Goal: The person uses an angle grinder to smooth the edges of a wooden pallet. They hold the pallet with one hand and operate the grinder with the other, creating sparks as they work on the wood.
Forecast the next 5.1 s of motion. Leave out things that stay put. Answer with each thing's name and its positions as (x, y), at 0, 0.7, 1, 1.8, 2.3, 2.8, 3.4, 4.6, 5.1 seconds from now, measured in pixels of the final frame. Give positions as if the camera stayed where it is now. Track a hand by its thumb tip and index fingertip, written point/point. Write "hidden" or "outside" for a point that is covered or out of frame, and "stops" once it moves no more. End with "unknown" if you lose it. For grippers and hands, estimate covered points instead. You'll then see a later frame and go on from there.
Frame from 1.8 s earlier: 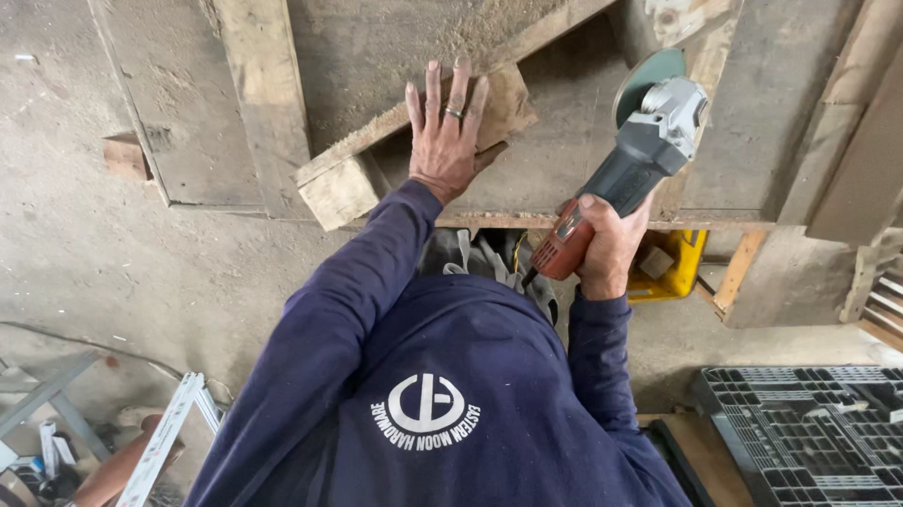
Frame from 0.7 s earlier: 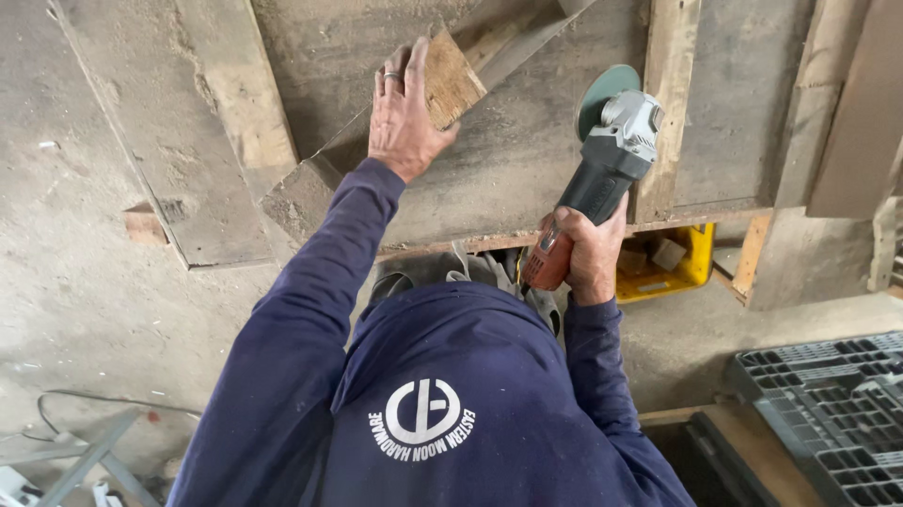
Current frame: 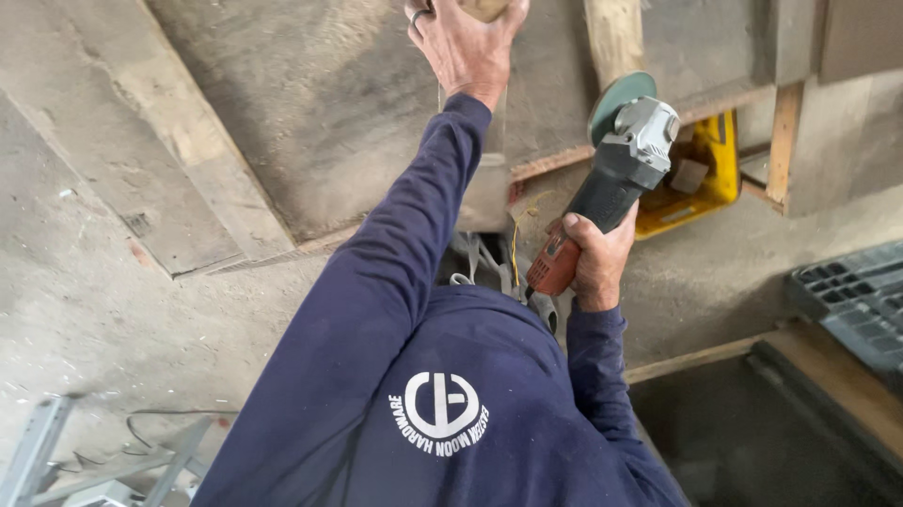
angle grinder with red and black body: (610, 189) (605, 216) (615, 256) (673, 284) (666, 278) (643, 272) (622, 273) (583, 266) (585, 266)
wooden pallet plank with blocks: (477, 21) (486, 38) (490, 23) (579, 19) (568, 18) (568, 18) (568, 18) (580, 26) (583, 27)
left hand: (516, 1)/outside (452, 247)/(518, 168) (436, 211)/(533, 205) (583, 201)/(688, 146) (587, 260)/(657, 207) (550, 293)/(596, 295) (532, 299)/(580, 294) (658, 160)/(660, 142) (660, 162)/(659, 145)
right hand: (574, 216)/(606, 182) (572, 244)/(597, 212) (583, 273)/(604, 255) (653, 303)/(648, 280) (646, 294)/(649, 264) (625, 273)/(619, 255) (606, 270)/(601, 257) (571, 281)/(565, 259) (575, 280)/(567, 255)

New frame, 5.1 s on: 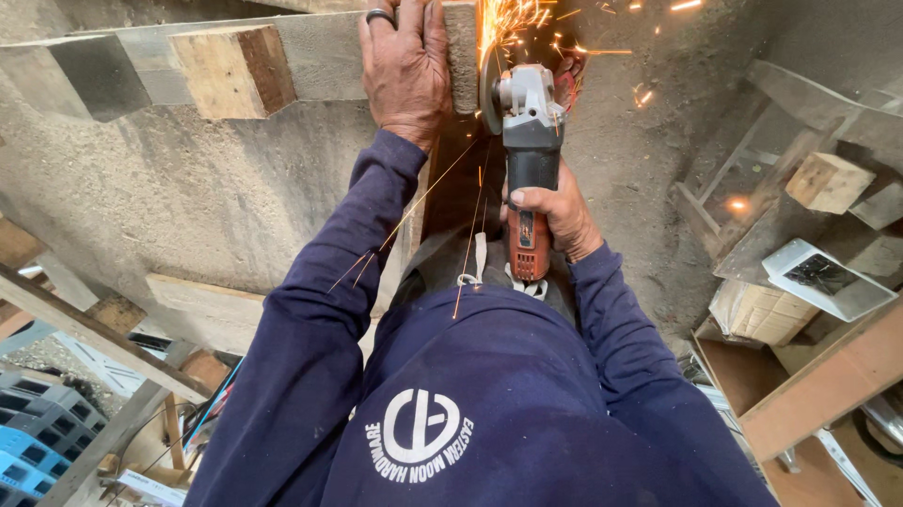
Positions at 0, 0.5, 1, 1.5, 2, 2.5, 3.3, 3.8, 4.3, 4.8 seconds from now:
angle grinder with red and black body: (532, 161) (529, 158) (532, 156) (532, 153) (533, 151) (534, 146) (535, 143) (534, 145) (534, 145) (539, 152)
right hand: (521, 194)/(515, 166) (513, 189)/(512, 167) (517, 190)/(516, 160) (516, 188)/(514, 154) (516, 183)/(520, 148) (515, 181)/(519, 150) (519, 178)/(526, 144) (516, 179)/(520, 142) (519, 178)/(522, 142) (530, 191)/(526, 160)

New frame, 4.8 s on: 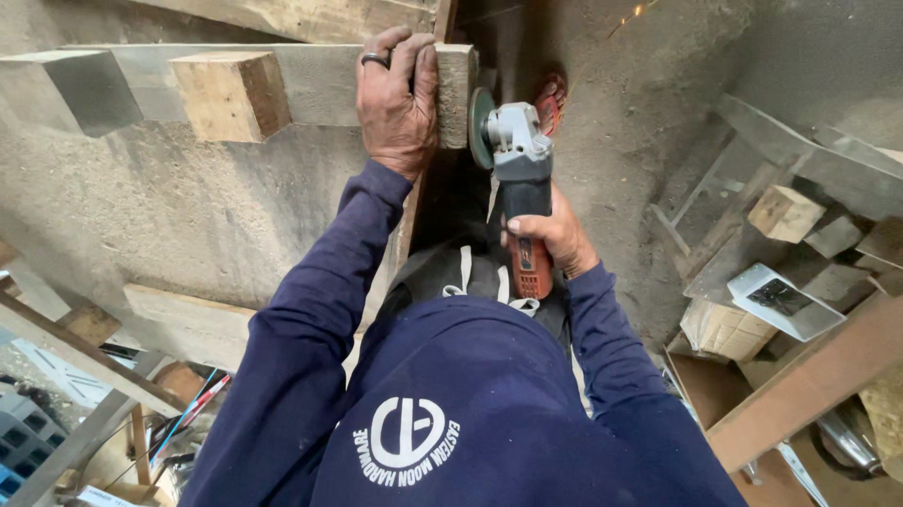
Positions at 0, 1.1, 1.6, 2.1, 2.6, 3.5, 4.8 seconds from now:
angle grinder with red and black body: (523, 187) (527, 160) (525, 170) (524, 163) (525, 148) (528, 140) (530, 142)
right hand: (514, 223)/(511, 192) (522, 192)/(515, 174) (522, 201)/(512, 180) (511, 193)/(512, 162) (511, 184)/(509, 153) (510, 171)/(516, 127) (519, 171)/(515, 142)

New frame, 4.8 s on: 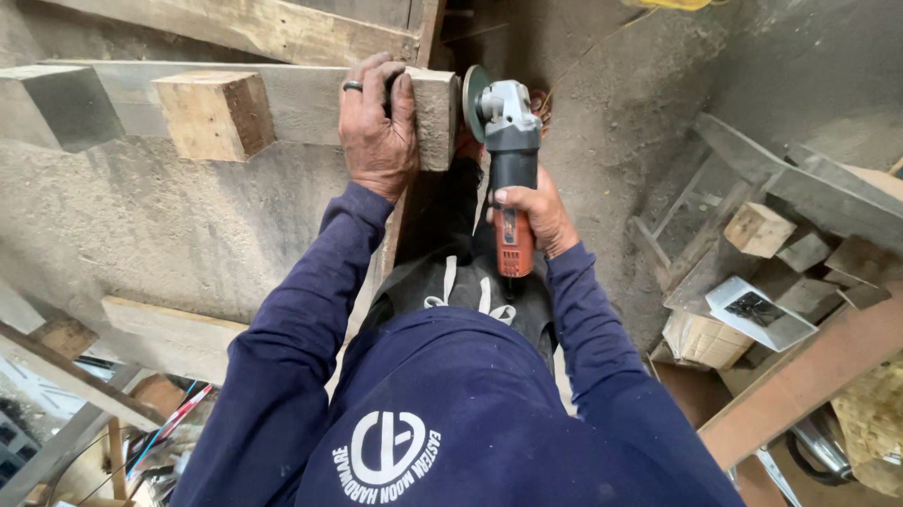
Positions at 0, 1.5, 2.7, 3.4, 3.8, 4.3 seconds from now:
angle grinder with red and black body: (512, 165) (508, 204) (500, 218) (503, 201) (501, 191) (503, 207)
right hand: (501, 193)/(498, 163) (507, 233)/(493, 209) (487, 247)/(490, 216) (488, 230)/(496, 192) (486, 221)/(492, 184) (487, 240)/(489, 198)

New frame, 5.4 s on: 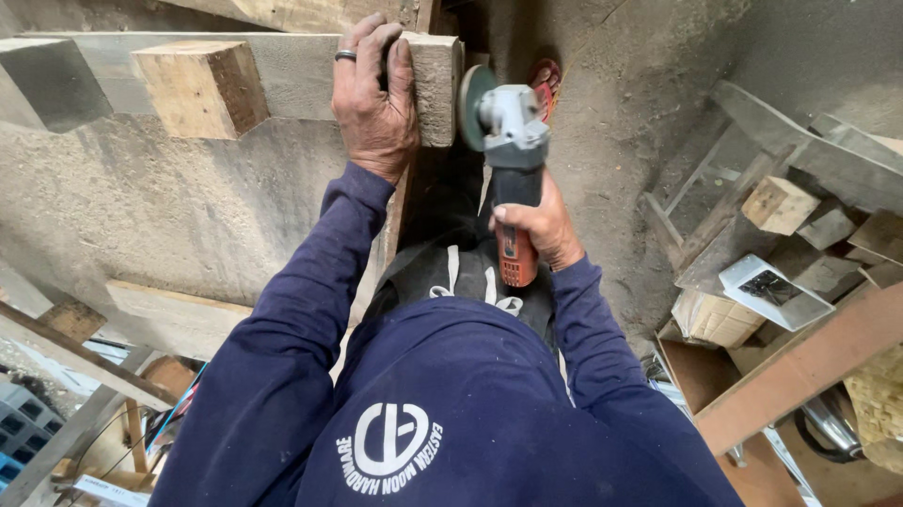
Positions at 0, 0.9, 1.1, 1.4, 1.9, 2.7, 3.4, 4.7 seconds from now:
angle grinder with red and black body: (516, 176) (513, 188) (517, 158) (514, 180) (507, 204) (513, 181) (494, 137) (498, 84)
wooden pallet plank with blocks: (224, 79) (229, 82) (228, 85) (227, 87) (227, 89) (217, 93) (166, 137) (166, 137)
left hand: (402, 49)/(397, 31) (403, 56)/(397, 40) (403, 55)/(396, 40) (403, 51)/(396, 36) (402, 51)/(395, 33) (378, 51)/(377, 34) (457, 276)/(438, 235) (457, 198)/(445, 196)
right hand: (501, 208)/(507, 174) (508, 220)/(500, 200) (516, 189)/(502, 173) (512, 210)/(499, 191) (501, 234)/(492, 206) (506, 213)/(505, 191) (478, 172)/(463, 154) (555, 131)/(511, 27)

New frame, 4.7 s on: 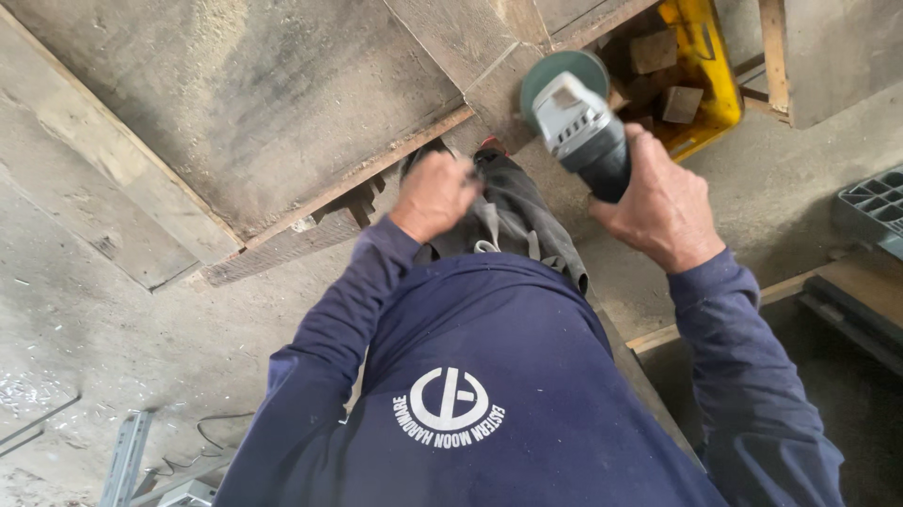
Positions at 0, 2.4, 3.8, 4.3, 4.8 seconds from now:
angle grinder with red and black body: (593, 148) (456, 70) (573, 204) (525, 164) (508, 159)
wooden pallet plank with blocks: (451, 28) hidden (487, 3) outside outside
right hand: (599, 201)/(629, 128) (426, 116)/(457, 62) (535, 215)/(580, 190) (487, 182)/(531, 156) (471, 179)/(514, 150)

